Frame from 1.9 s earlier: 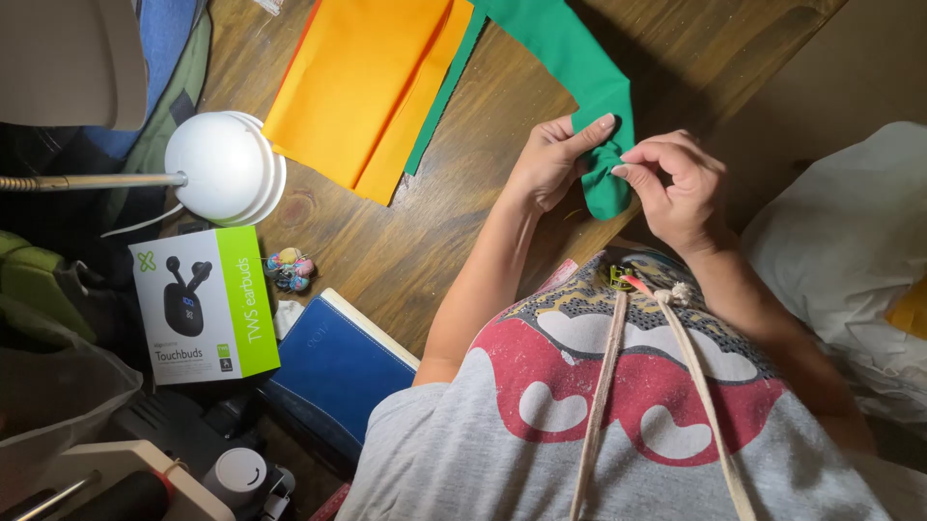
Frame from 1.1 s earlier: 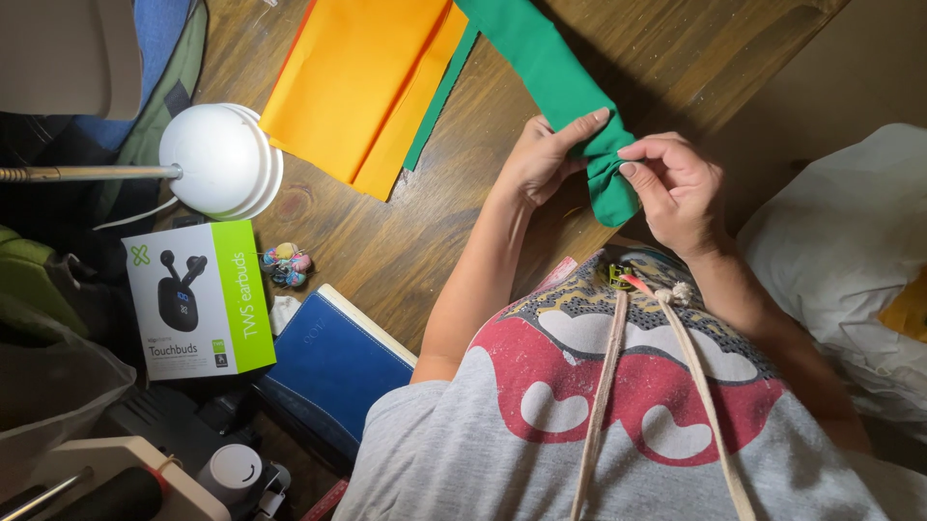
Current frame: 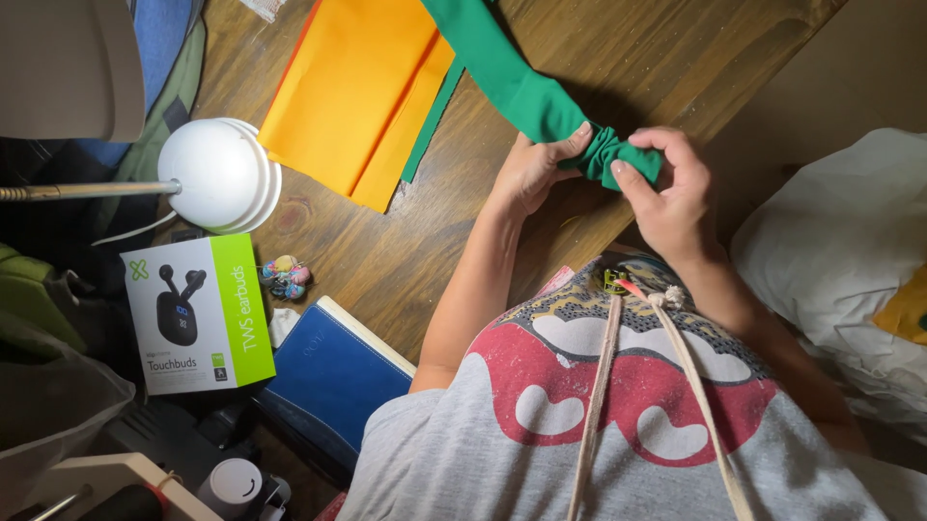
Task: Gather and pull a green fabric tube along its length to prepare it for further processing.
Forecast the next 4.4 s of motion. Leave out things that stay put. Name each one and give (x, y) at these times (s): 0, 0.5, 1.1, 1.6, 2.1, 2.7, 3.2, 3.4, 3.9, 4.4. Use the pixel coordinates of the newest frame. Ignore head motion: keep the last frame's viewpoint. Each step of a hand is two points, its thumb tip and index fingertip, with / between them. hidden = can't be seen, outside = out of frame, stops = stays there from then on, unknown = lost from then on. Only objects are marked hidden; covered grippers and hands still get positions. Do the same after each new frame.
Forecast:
green fabric tube: (542, 107) (538, 106) (525, 99) (523, 98) (520, 97) (525, 96) (519, 96) (520, 93) (515, 91) (525, 96)
left hand: (599, 121)/(574, 117) (598, 115)/(577, 113) (569, 104)/(569, 107) (573, 108)/(574, 122) (552, 103)/(538, 91) (563, 112)/(550, 121) (550, 106)/(539, 113) (558, 107)/(549, 107) (555, 103)/(542, 93) (583, 109)/(566, 103)
right hand: (616, 160)/(634, 141) (610, 166)/(622, 171) (606, 158)/(607, 137) (587, 161)/(586, 162) (622, 172)/(623, 188) (632, 141)/(631, 150) (634, 139)/(638, 148) (656, 142)/(653, 137) (642, 181)/(640, 177) (624, 188)/(623, 175)

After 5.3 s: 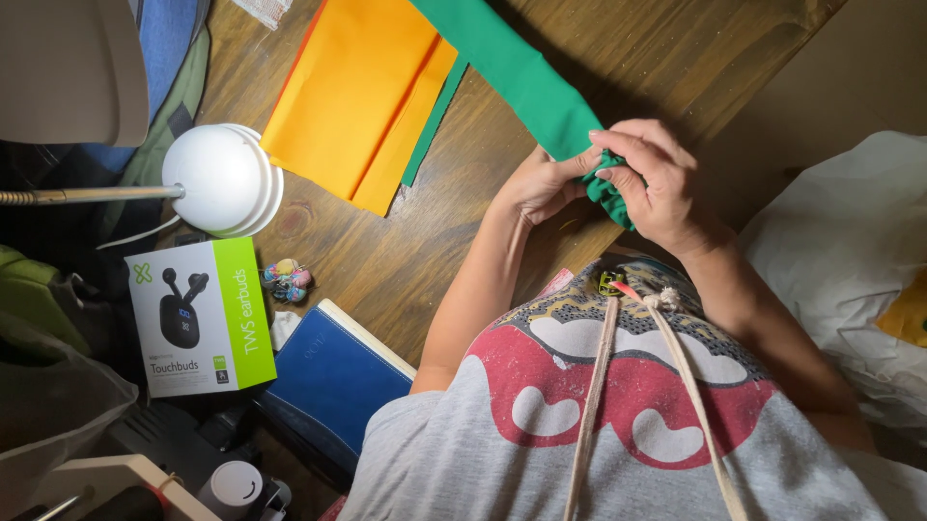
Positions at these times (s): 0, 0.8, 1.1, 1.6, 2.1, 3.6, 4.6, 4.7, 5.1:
green fabric tube: (547, 104) (552, 108) (565, 104) (567, 98) (568, 101) (569, 115) stops
left hand: (606, 155)/(600, 135) (606, 145)/(605, 121) (617, 163)/(611, 141) (612, 159)/(609, 144) (599, 133)/(598, 130) (593, 150)/(594, 147) (606, 159)/(607, 133) (613, 162)/(612, 136) (599, 143)/(599, 129)
right hand: (598, 159)/(594, 133) (602, 164)/(608, 131) (612, 168)/(619, 154) (609, 171)/(621, 159) (605, 179)/(617, 169) (598, 192)/(606, 173) (609, 176)/(615, 148) (614, 172)/(614, 142) (608, 176)/(612, 164)

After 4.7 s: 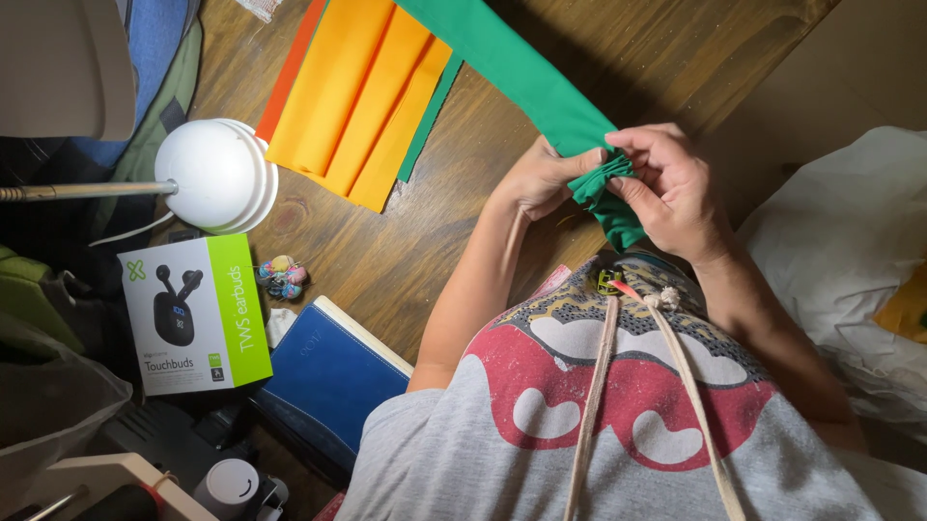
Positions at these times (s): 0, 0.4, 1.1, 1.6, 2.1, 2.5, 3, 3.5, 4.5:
green fabric tube: (565, 113) (559, 113) (536, 109) (520, 102) (497, 142) (499, 140) (515, 140) (495, 99) (507, 100)
left hand: (610, 159)/(610, 132) (596, 139)/(596, 124) (587, 116)/(575, 114) (561, 109)/(552, 101) (553, 118)/(555, 111) (574, 117)/(554, 107) (561, 110)/(571, 119) (526, 94)/(519, 93) (537, 111)/(520, 116)
right hand: (611, 170)/(612, 139) (605, 174)/(609, 161) (607, 159)/(621, 156) (622, 205)/(643, 202) (558, 171)/(558, 146) (569, 169)/(581, 145) (585, 157)/(601, 173) (664, 167)/(655, 174) (596, 182)/(607, 159)

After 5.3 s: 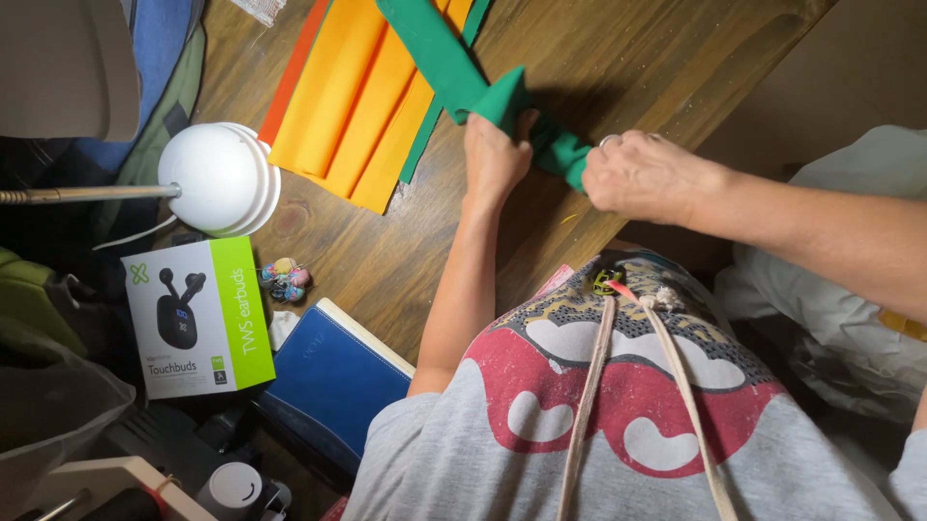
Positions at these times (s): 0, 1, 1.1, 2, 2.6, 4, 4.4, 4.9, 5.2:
green fabric tube: (495, 95) (481, 100) (468, 101) (468, 98) (467, 98) (462, 96) (492, 99) (515, 109) (543, 117)
left hand: (529, 113)/(522, 71) (499, 130)/(492, 68) (483, 98)/(475, 100) (499, 100)/(486, 107) (495, 98)/(482, 116) (483, 94)/(471, 86) (538, 116)/(528, 116) (579, 147)/(576, 129) (601, 161)/(598, 155)
right hand: (611, 163)/(614, 181) (625, 206)/(629, 217) (654, 219)/(656, 236) (601, 164)/(599, 172) (563, 180)/(566, 177) (676, 185)/(699, 190) (556, 152)/(566, 140) (570, 169)/(583, 140) (585, 177)/(596, 138)

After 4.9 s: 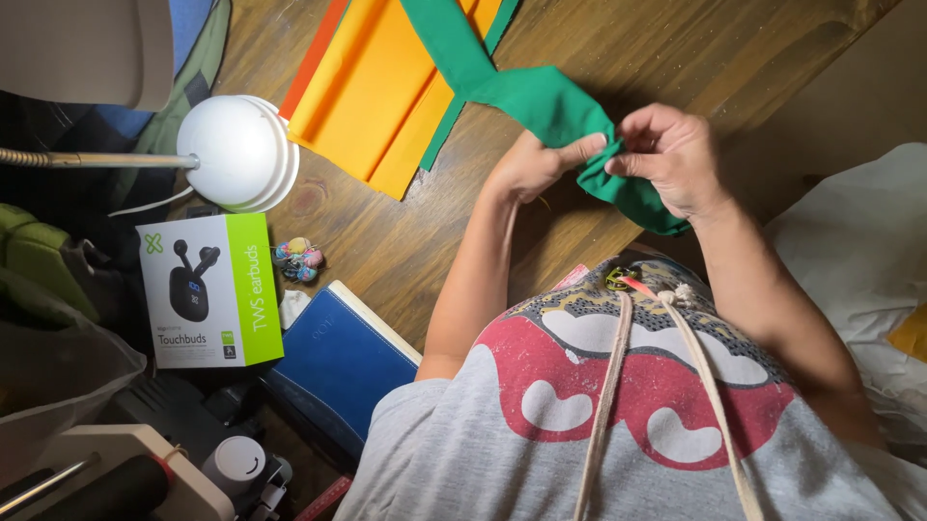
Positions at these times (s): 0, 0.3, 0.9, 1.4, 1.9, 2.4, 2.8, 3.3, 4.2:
green fabric tube: (547, 101) (577, 111) (590, 93) (578, 114) (601, 99) (594, 103) (575, 105) (543, 104) (511, 89)
left hand: (611, 143)/(608, 125) (633, 159)/(628, 153) (617, 123)/(606, 115) (616, 168)/(614, 145) (631, 138)/(615, 143) (647, 129)/(621, 150) (612, 123)/(604, 111) (602, 101)/(598, 105) (545, 77)/(541, 96)
right hand: (600, 165)/(615, 137) (616, 174)/(630, 135) (625, 144)/(638, 126) (616, 162)/(619, 148) (616, 155)/(620, 138) (621, 150)/(627, 125) (608, 159)/(613, 148) (618, 146)/(631, 130) (606, 166)/(624, 150)

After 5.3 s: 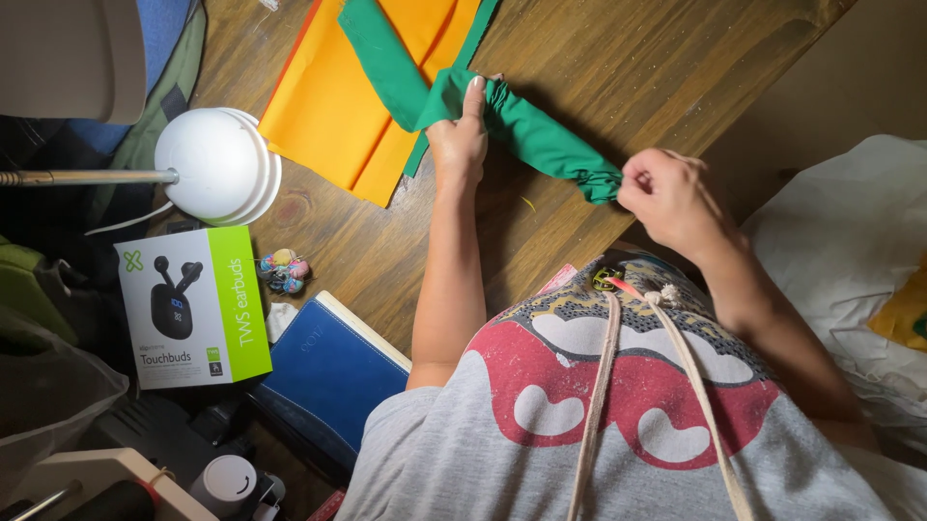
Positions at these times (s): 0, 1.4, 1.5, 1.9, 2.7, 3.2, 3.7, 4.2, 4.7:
green fabric tube: (463, 95) (475, 100) (467, 99) (438, 100) (446, 95) (434, 113) (436, 123) (443, 123) (412, 107)
left hand: (476, 78)/(477, 88) (494, 86)/(489, 97) (485, 84)/(477, 90) (441, 82)/(437, 97) (470, 83)/(459, 97) (439, 87)/(467, 97) (461, 80)/(471, 84) (476, 91)/(478, 87) (425, 77)/(456, 96)
right hand: (628, 184)/(631, 186) (605, 169)/(614, 151) (598, 182)/(611, 178) (665, 180)/(685, 181) (632, 94)/(641, 109) (619, 172)/(626, 176) (537, 223)/(534, 214) (535, 221)/(538, 222) (613, 182)/(620, 187)

